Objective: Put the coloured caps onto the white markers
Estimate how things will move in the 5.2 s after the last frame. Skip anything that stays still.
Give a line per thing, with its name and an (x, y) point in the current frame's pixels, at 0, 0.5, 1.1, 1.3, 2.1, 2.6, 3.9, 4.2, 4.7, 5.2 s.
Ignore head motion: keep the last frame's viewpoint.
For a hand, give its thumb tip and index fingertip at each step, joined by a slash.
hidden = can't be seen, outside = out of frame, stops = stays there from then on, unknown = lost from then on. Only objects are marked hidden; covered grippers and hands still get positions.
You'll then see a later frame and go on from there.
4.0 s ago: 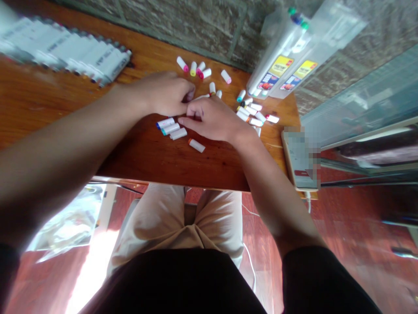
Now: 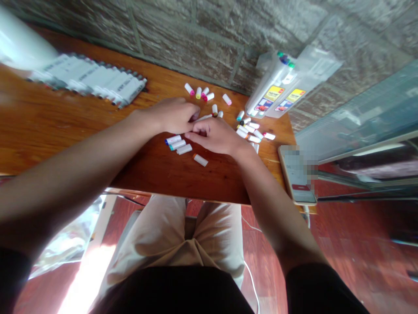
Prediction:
left hand: (195, 128)/(195, 124) (194, 128)/(194, 125) (195, 128)/(193, 125) (195, 128)/(195, 124) (194, 126)/(192, 124) (194, 127)/(192, 124) (192, 125)/(189, 122) (193, 125)/(190, 122) (189, 127)/(189, 119) (195, 128)/(193, 125)

